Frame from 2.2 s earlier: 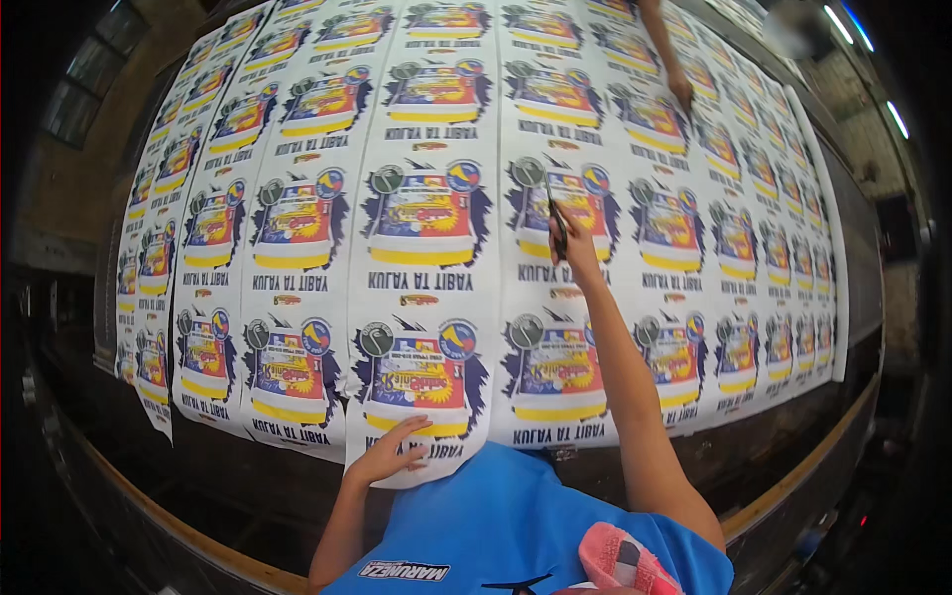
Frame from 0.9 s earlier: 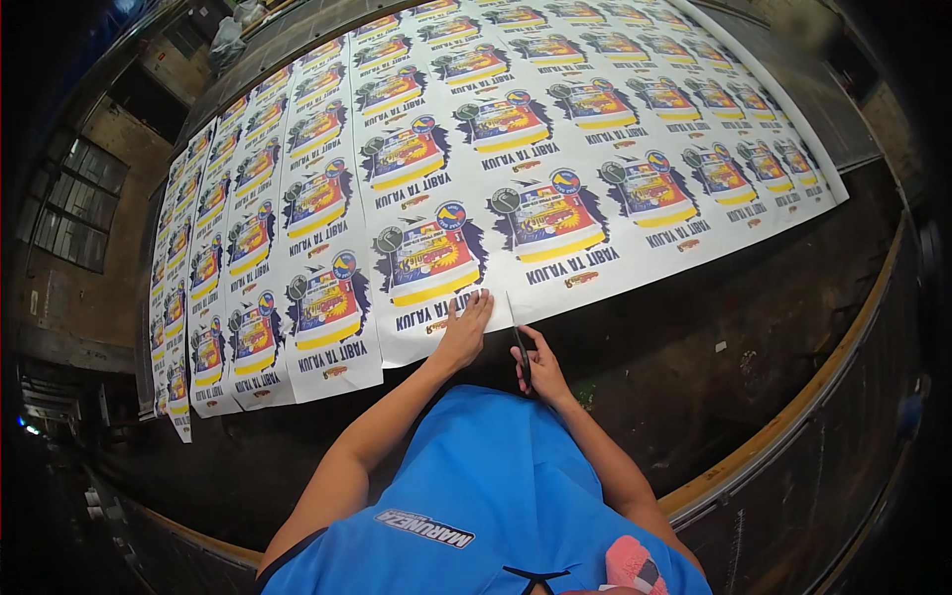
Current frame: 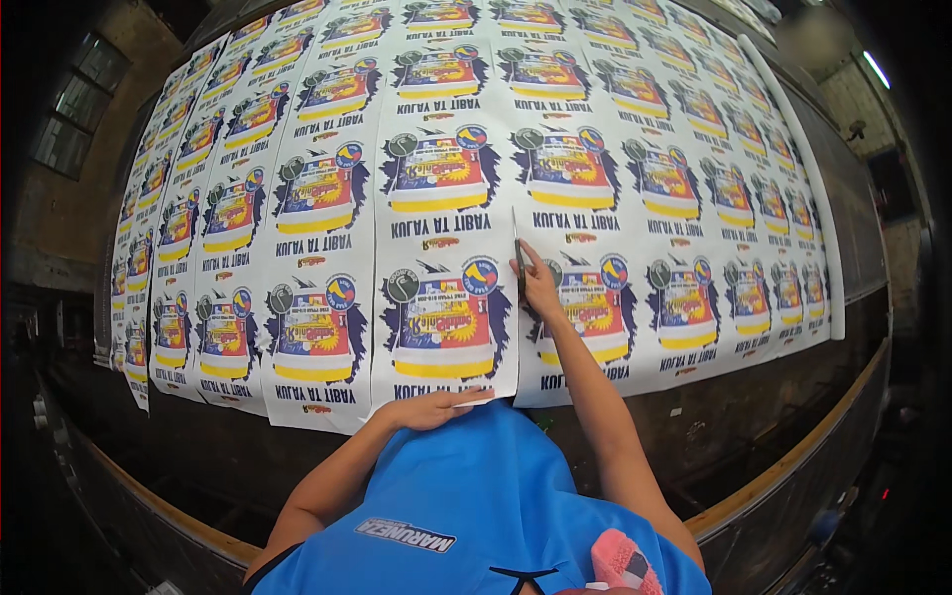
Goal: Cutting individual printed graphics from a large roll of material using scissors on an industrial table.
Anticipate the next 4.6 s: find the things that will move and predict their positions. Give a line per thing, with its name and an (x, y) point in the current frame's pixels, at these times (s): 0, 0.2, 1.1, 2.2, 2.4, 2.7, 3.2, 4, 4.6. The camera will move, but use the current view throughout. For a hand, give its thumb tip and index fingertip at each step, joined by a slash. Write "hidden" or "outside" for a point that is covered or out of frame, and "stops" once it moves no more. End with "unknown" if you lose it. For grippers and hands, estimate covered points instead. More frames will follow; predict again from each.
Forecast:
black-handled scissors: (521, 268) (526, 224) (522, 95) (679, 411) (639, 426) (645, 419) (650, 409) (647, 250) (639, 196)
printed strip: hidden hidden hidden hidden hidden (625, 205) (625, 205) (628, 177) (604, 148)
left hand: (474, 411)/(496, 393) (464, 400)/(475, 389) (412, 388)/(425, 397) (508, 399)/(490, 343) (548, 396)/(552, 347) (617, 415)/(636, 374) (611, 401)/(638, 375) (616, 383)/(602, 381) (581, 354)/(585, 357)
right hand: (519, 266)/(526, 244) (516, 225)/(523, 206) (516, 96)/(517, 82) (678, 413)/(673, 404) (647, 432)/(634, 418) (643, 434)/(637, 415) (649, 411)/(649, 385) (640, 250)/(641, 229) (637, 200)/(635, 184)

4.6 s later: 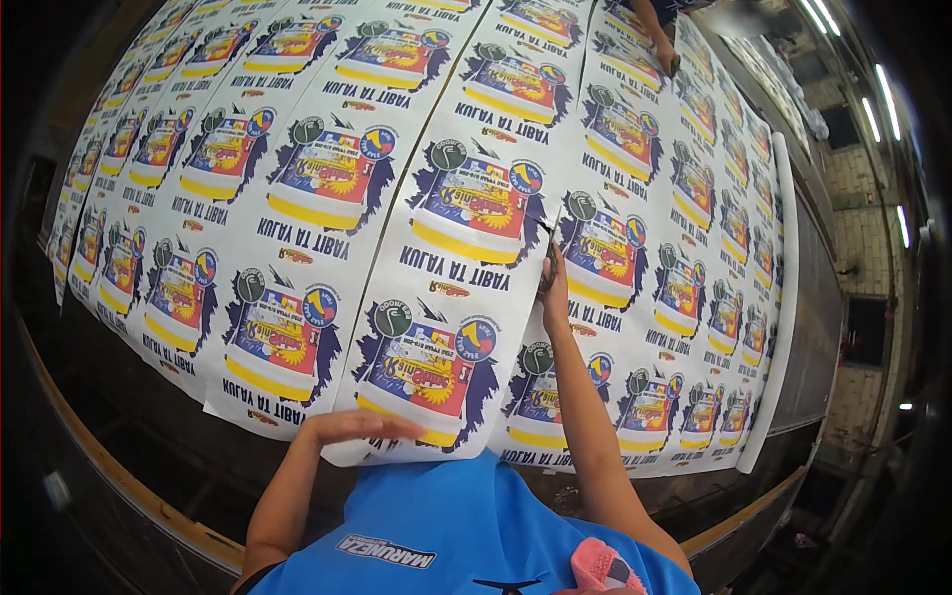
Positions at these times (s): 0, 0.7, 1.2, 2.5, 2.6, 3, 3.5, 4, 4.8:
black-handled scissors: (552, 256) (557, 232) (579, 159) (615, 490) (596, 494) (557, 489) (579, 506) (602, 453) (650, 298)
printed strip: (476, 201) (476, 201) (481, 195) (511, 249) (510, 261) (562, 268) stops
printed strip: hidden hidden hidden hidden hidden hidden (644, 332) (666, 333) (677, 302)
left hand: (388, 421)/(403, 420) (372, 322)/(365, 328) (374, 330)/(374, 332) (454, 427)/(449, 385) (449, 433)/(444, 393) (514, 471)/(529, 438) (547, 468)/(579, 455) (552, 478)/(582, 465) (554, 471)/(547, 462)
right hand: (547, 259)/(554, 240) (558, 229)/(560, 211) (577, 149)/(575, 142) (618, 493)/(613, 479) (595, 498)/(590, 485) (551, 501)/(555, 480) (578, 512)/(585, 489) (600, 456)/(605, 432) (649, 294)/(652, 277)

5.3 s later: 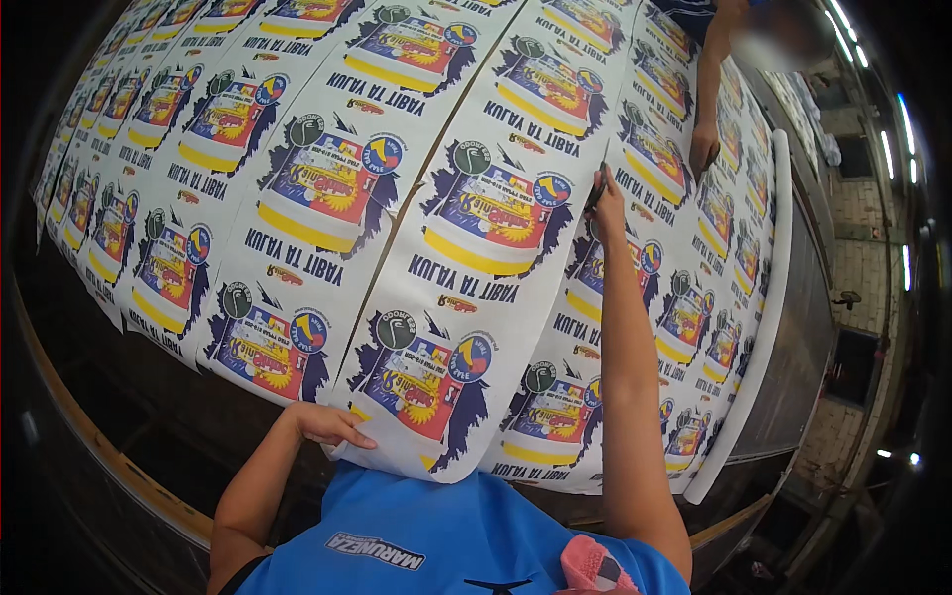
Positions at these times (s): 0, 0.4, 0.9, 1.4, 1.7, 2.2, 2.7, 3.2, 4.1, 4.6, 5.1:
black-handled scissors: (599, 186) (612, 161) (634, 407) (567, 496) (540, 503) (558, 515) (562, 502) (589, 440) (646, 282) (685, 229) (677, 347)
printed strip: (491, 208) (501, 221) (512, 248) (561, 264) stops
printed strip: hidden hidden hidden hidden hidden (634, 328) (634, 328) (636, 314) (629, 285) stops
left hand: (369, 444)/(379, 451) (374, 434)/(381, 448) (425, 447)/(418, 391) (431, 449)/(444, 404) (506, 479)/(537, 448) (534, 478)/(567, 466) (532, 483)/(567, 471) (542, 496)/(570, 482) (553, 490)/(541, 479) (559, 486)/(541, 481) (575, 475)/(564, 463)
right hand: (596, 181)/(599, 163) (613, 164)/(613, 147) (633, 416)/(638, 402) (571, 503)/(566, 489) (536, 511)/(539, 494) (555, 522)/(563, 500) (559, 507)/(568, 484) (587, 442)/(598, 423) (655, 284)/(660, 267) (683, 229)/(684, 213) (681, 352)/(681, 335)

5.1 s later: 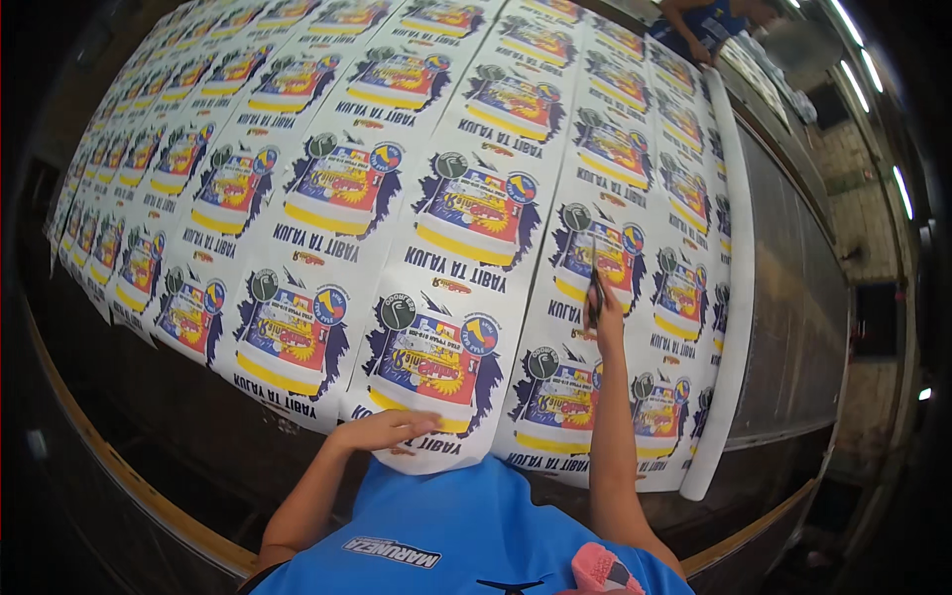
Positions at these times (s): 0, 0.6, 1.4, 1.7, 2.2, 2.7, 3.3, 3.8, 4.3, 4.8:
black-handled scissors: (595, 289) (590, 497) (575, 503) (578, 503) (599, 452) (627, 363) (643, 267) (665, 227) (676, 290) (677, 471)
printed strip: hidden hidden (634, 314) (634, 314) (630, 301) (643, 291) (626, 265) (630, 260) (631, 276) (597, 259)
right hand: (600, 292)/(598, 274) (590, 505)/(588, 490) (569, 512)/(577, 490) (575, 507)/(584, 486) (598, 452)/(605, 430) (620, 360)/(629, 342) (640, 261)/(644, 247) (663, 217)/(663, 204) (679, 293)/(677, 276) (678, 475)/(681, 464)

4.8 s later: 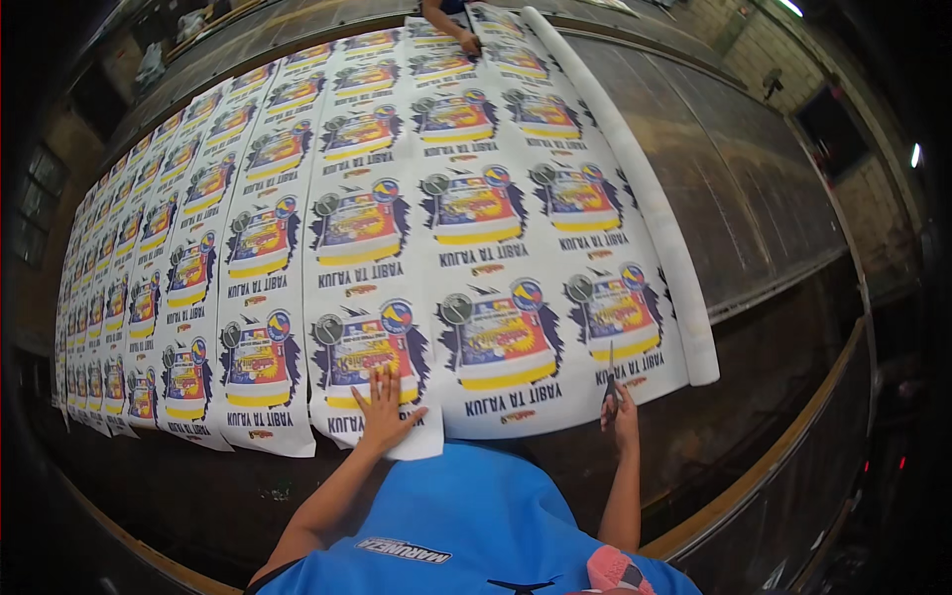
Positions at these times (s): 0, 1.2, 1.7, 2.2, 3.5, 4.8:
black-handled scissors: (610, 390) (585, 428) (570, 358) (548, 266) (524, 162) (687, 413)
printed strip: hidden (506, 225) (491, 212) (486, 201) (471, 210) (431, 211)
left hand: (426, 412)/(394, 372) (530, 414)/(558, 386) (525, 422)/(563, 390) (540, 405)/(565, 381) (472, 408)/(484, 404) (610, 375)/(597, 336)
right hand: (612, 394)/(614, 379) (583, 431)/(581, 408) (568, 356)/(564, 338) (549, 265)/(551, 247) (513, 155)/(516, 147) (693, 422)/(681, 414)

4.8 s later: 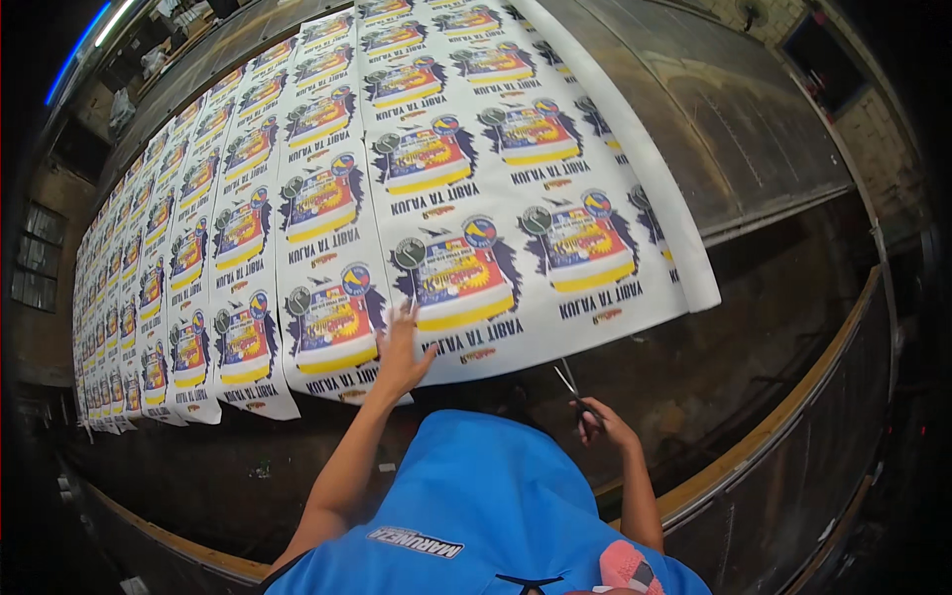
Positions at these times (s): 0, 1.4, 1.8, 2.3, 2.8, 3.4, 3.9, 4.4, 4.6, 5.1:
black-handled scissors: (579, 400) (519, 263) (500, 187) (472, 123) (450, 78) (606, 163) (662, 217) (671, 224) (705, 211) (704, 231)
large roll of printed material: (640, 137) (640, 137) (640, 137) (640, 137) (640, 137) (640, 137) (608, 77) (639, 96) (656, 91) (689, 109)
printed strip: hidden (430, 159) (426, 136) (416, 137) (411, 123) (419, 135) (436, 132) (450, 145) stops
left hand: (439, 351)/(416, 308) (492, 358)/(513, 330) (464, 343)/(468, 346) (423, 366)/(435, 363) (419, 374)/(433, 375) (438, 300)/(441, 295) (513, 293)/(494, 259) (592, 276)/(575, 250) (595, 275)/(580, 250) (584, 283)/(573, 256)
right hand: (582, 413)/(574, 400) (514, 264)/(513, 243) (492, 181)/(492, 169) (466, 119)/(469, 112) (449, 69)/(454, 66) (610, 159)/(611, 148) (665, 240)/(674, 213) (674, 244)/(682, 215) (707, 233)/(717, 210) (711, 250)/(714, 225)

